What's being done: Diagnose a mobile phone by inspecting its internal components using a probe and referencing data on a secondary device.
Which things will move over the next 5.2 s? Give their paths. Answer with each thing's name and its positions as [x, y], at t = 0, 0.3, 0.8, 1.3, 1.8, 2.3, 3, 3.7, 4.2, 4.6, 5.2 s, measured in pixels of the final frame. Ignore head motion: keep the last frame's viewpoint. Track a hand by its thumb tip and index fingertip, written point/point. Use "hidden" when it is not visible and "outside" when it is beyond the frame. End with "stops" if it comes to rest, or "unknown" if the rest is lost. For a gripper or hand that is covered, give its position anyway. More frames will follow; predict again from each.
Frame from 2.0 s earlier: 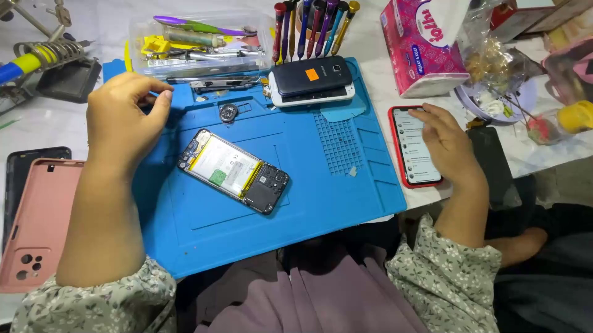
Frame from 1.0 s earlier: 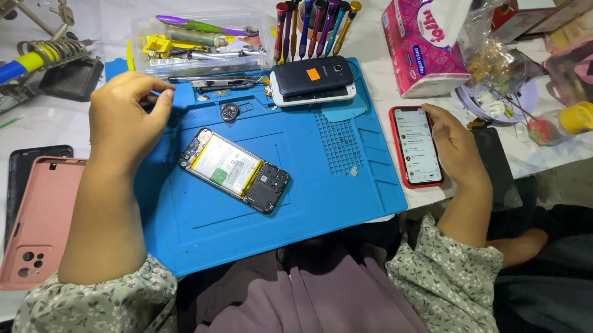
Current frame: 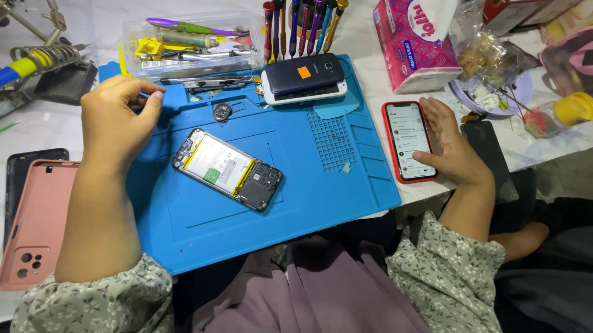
smartphone in red case: [410, 142] [410, 142] [410, 142] [410, 142] [410, 142] [410, 143] [373, 125] [351, 135] [347, 137] [351, 138] [323, 160]
left hand: [156, 95]/[163, 94] [157, 94]/[164, 93] [159, 95]/[164, 93] [158, 94]/[165, 93] [155, 96]/[160, 95] [161, 97]/[164, 97] [166, 100]/[169, 98] [174, 107]/[175, 101] [174, 107]/[177, 101] [175, 104]/[177, 94] [303, 178]/[297, 137]
right hand: [414, 154]/[429, 100] [409, 169]/[426, 98] [412, 173]/[425, 99] [419, 160]/[433, 101] [430, 132]/[442, 103] [439, 128]/[425, 128] [360, 180]/[394, 115] [341, 180]/[369, 119] [353, 169]/[359, 124] [365, 159]/[361, 123] [352, 174]/[332, 137]

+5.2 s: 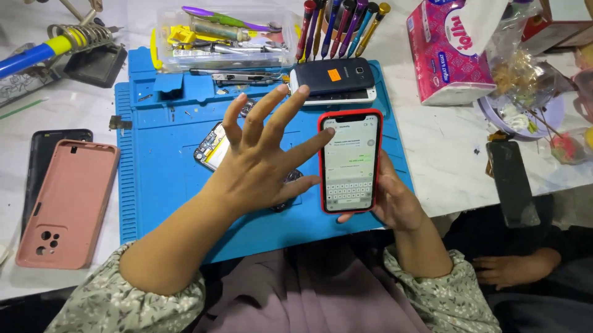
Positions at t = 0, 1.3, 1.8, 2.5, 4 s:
smartphone in red case: [350, 161] [358, 152] [361, 151] [359, 151] [392, 138]
left hand: [330, 177]/[330, 135] [316, 152]/[314, 120] [313, 148]/[314, 118] [307, 142]/[306, 112] [300, 137]/[299, 109]
right hand: [381, 178]/[359, 139] [349, 209]/[376, 138] [350, 209]/[377, 135] [350, 209]/[379, 138] [362, 192]/[416, 131]

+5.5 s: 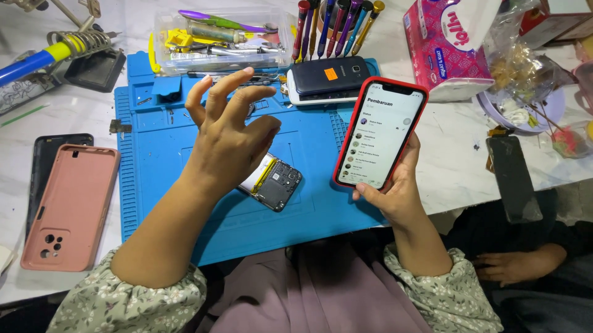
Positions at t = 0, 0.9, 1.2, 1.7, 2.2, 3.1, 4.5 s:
smartphone in red case: [380, 135] [380, 136] [391, 143] [378, 136] stops
left hand: [278, 117]/[271, 132] [272, 122]/[256, 149] stops
right hand: [357, 186]/[406, 128] [359, 186]/[403, 131] [403, 157]/[392, 128] [403, 157]/[385, 126] [397, 156]/[385, 129] [373, 182]/[390, 128] [371, 182]/[391, 129]

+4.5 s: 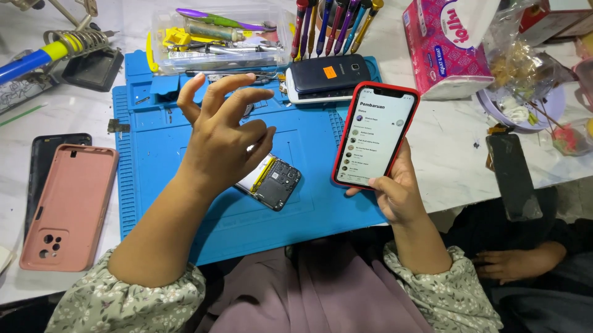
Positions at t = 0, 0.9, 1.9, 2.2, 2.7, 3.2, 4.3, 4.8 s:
left hand: [275, 121]/[254, 146] [277, 122]/[254, 146] [277, 122]/[254, 146] [276, 122]/[253, 145] [278, 125]/[253, 146] [278, 132]/[273, 134] stops
right hand: [370, 180]/[390, 127] [371, 179]/[390, 128] [376, 163]/[385, 128] [374, 163]/[384, 128] [380, 161]/[386, 129] [373, 168]/[386, 130] [370, 181]/[388, 128] [370, 172]/[385, 127]

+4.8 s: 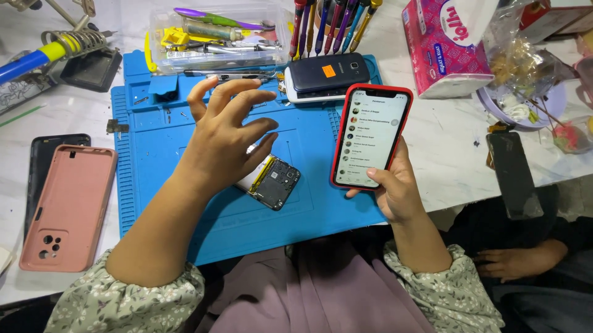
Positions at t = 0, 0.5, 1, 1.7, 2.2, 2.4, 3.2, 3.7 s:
right hand: [368, 170]/[384, 125] [370, 167]/[385, 127] [383, 157]/[385, 127] [367, 177]/[386, 127] [381, 155]/[382, 127] [371, 163]/[382, 126] [370, 170]/[385, 127] [348, 185]/[377, 135]

